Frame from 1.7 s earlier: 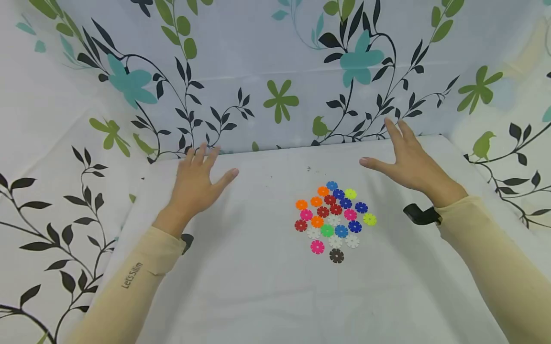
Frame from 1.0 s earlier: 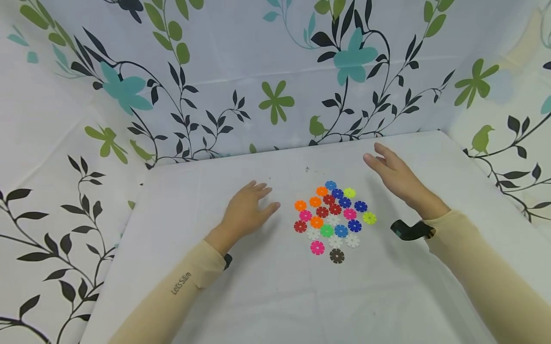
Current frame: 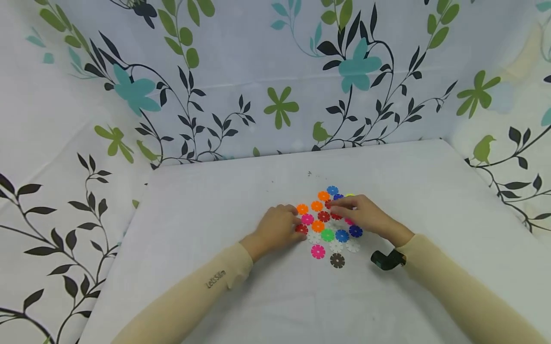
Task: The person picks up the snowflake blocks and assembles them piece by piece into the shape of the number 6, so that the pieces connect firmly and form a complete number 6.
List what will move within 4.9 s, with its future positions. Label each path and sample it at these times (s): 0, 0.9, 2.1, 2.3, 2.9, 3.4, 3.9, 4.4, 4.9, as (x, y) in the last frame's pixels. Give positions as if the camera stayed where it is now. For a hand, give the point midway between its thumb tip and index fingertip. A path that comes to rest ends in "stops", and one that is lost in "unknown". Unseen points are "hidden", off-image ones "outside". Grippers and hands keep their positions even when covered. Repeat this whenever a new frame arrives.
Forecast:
red snowflake block: (301, 230) (297, 230) (286, 220) (286, 220) (284, 217) (285, 221) (286, 223) (280, 218) (276, 214)
green snowflake block: (327, 235) (326, 235) (302, 214) (297, 209) (293, 206) (289, 211) (288, 211) (283, 206) (277, 201)
left hand: (298, 232) (293, 230) (283, 217) (282, 217) (280, 215) (280, 217) (280, 216) (275, 212) (271, 208)
right hand: (326, 208) (322, 236) (300, 214) (294, 208) (290, 206) (287, 213) (285, 209) (291, 194) (300, 189)

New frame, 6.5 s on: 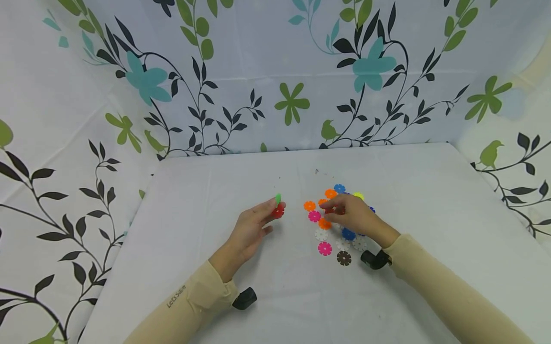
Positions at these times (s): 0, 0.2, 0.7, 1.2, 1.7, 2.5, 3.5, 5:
red snowflake block: (278, 211) (279, 211) (280, 212) (282, 214) (286, 220) (290, 224) (287, 229) (280, 233)
green snowflake block: (278, 199) (277, 199) (279, 199) (281, 201) (287, 207) (292, 213) hidden (280, 221)
orange snowflake block: (325, 224) (324, 224) (324, 223) (320, 222) (305, 202) (299, 204) (294, 209) (280, 211)
left hand: (276, 202) (275, 201) (277, 203) (280, 204) (283, 209) (288, 214) (287, 217) (275, 210)
right hand: (318, 213) (320, 220) (320, 224) (315, 218) (301, 200) (294, 200) (289, 205) (333, 176)

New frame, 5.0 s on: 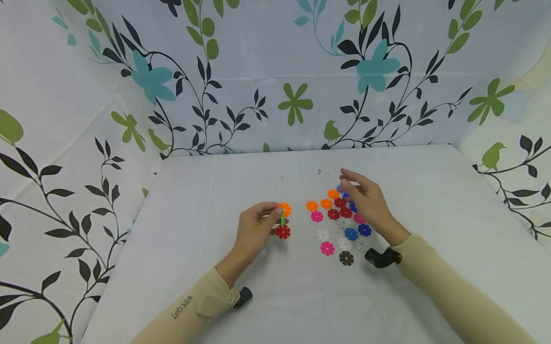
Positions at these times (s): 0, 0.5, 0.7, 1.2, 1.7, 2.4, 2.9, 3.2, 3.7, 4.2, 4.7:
red snowflake block: (283, 232) (283, 231) (285, 231) (287, 230) (287, 231) (287, 235) (291, 237) (293, 239) stops
green snowflake block: (283, 221) (283, 220) (284, 219) (283, 219) (284, 219) (285, 223) (289, 226) (292, 227) stops
orange snowflake block: (284, 210) (284, 210) (282, 210) (282, 209) (282, 209) (285, 212) (289, 215) (292, 216) (294, 217) stops
dark blue snowflake block: (373, 211) (373, 211) (373, 211) (371, 211) (370, 211) (364, 210) (331, 209) (318, 208) (307, 210) (304, 210) (301, 210)
left hand: (278, 209) (277, 210) (275, 211) (276, 210) (278, 210) (278, 212) (284, 214) (287, 215) (289, 216) stops
right hand: (337, 177) (363, 179) (366, 180) (363, 204) (363, 213) (360, 208) (328, 207) (316, 207) (304, 208) (302, 208) (299, 208)

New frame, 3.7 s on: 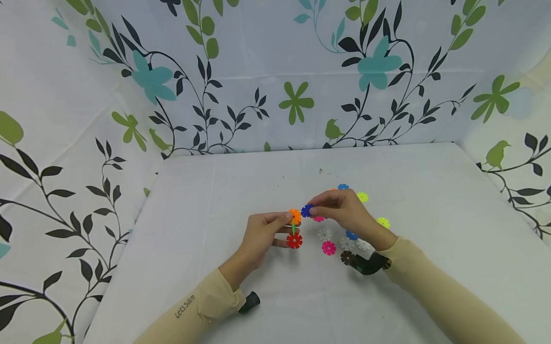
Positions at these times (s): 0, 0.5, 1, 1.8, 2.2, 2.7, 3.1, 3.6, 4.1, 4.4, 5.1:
orange snowflake block: (295, 217) (296, 219) (296, 220) (297, 218) (299, 225) (291, 221) (287, 219) stops
dark blue snowflake block: (307, 210) (305, 209) (302, 210) (303, 211) (303, 212) (294, 208) (289, 206) stops
left hand: (289, 216) (291, 218) (291, 218) (291, 212) (296, 214) (288, 209) (285, 209) stops
right hand: (305, 208) (303, 207) (299, 208) (302, 210) (299, 211) (320, 190) (346, 182) (363, 181) (355, 208) (355, 216) (355, 216)

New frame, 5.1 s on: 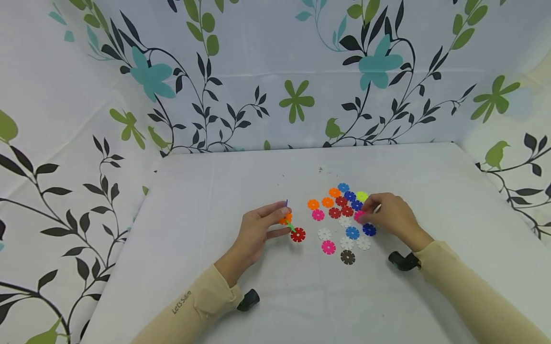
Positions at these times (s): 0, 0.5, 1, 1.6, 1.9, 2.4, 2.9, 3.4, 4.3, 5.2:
red snowflake block: (298, 235) (301, 236) (305, 241) (308, 246) (308, 248) (309, 248) (305, 253) (304, 254) (304, 240) (307, 236)
green snowflake block: (291, 227) (294, 228) (299, 233) (303, 238) (303, 239) (303, 240) (302, 249) (298, 247) (295, 235) (298, 232)
orange snowflake block: (286, 219) (288, 221) (297, 224) (300, 230) (300, 231) (300, 232) (296, 237) (291, 238) (287, 228) (289, 226)
dark blue snowflake block: (286, 204) (289, 205) (297, 211) (302, 217) (302, 218) (301, 220) (298, 227) (292, 228) (285, 218) (286, 216)
pink snowflake block: (359, 217) (338, 210) (318, 207) (310, 207) (308, 209) (303, 211) (300, 216) (293, 217) (284, 207) (283, 205)
left hand: (283, 207) (286, 208) (294, 213) (299, 218) (299, 219) (299, 219) (297, 217) (287, 218) (280, 208) (279, 207)
right hand: (356, 216) (336, 207) (317, 203) (309, 202) (306, 204) (300, 206) (298, 210) (323, 188) (357, 176) (354, 204)

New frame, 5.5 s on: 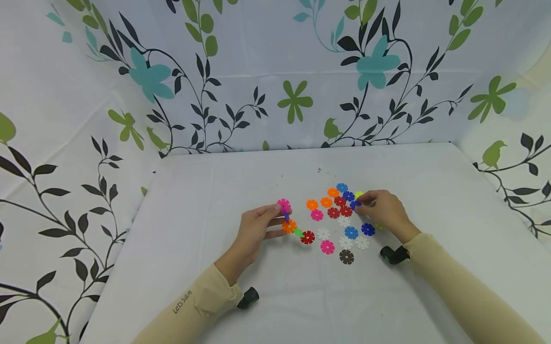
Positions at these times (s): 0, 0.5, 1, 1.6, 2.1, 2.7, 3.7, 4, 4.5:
red snowflake block: (307, 237) (308, 241) (312, 246) (313, 254) (310, 261) (314, 265) (312, 254) (313, 252) (315, 242)
green snowflake block: (298, 233) (300, 236) (303, 239) (304, 246) (303, 251) (305, 255) (306, 250) (305, 248) (307, 241)
orange snowflake block: (289, 226) (291, 229) (294, 231) (296, 237) (296, 241) (297, 244) (298, 245) (296, 241) (298, 237)
dark blue snowflake block: (287, 217) (288, 219) (292, 221) (295, 225) (296, 228) (297, 231) (297, 235) (294, 231) (294, 229)
pink snowflake block: (284, 206) (286, 207) (289, 209) (295, 214) (298, 217) (300, 219) (298, 224) (293, 221) (289, 219)
dark blue snowflake block: (356, 204) (347, 199) (322, 202) (305, 202) (304, 205) (304, 210) (302, 210) (295, 208) (291, 206)
left hand: (279, 208) (281, 209) (286, 211) (290, 214) (292, 215) (296, 218) (297, 214) (290, 210) (287, 206)
right hand: (353, 206) (345, 200) (320, 199) (304, 199) (303, 203) (303, 207) (301, 205) (313, 194) (338, 188)

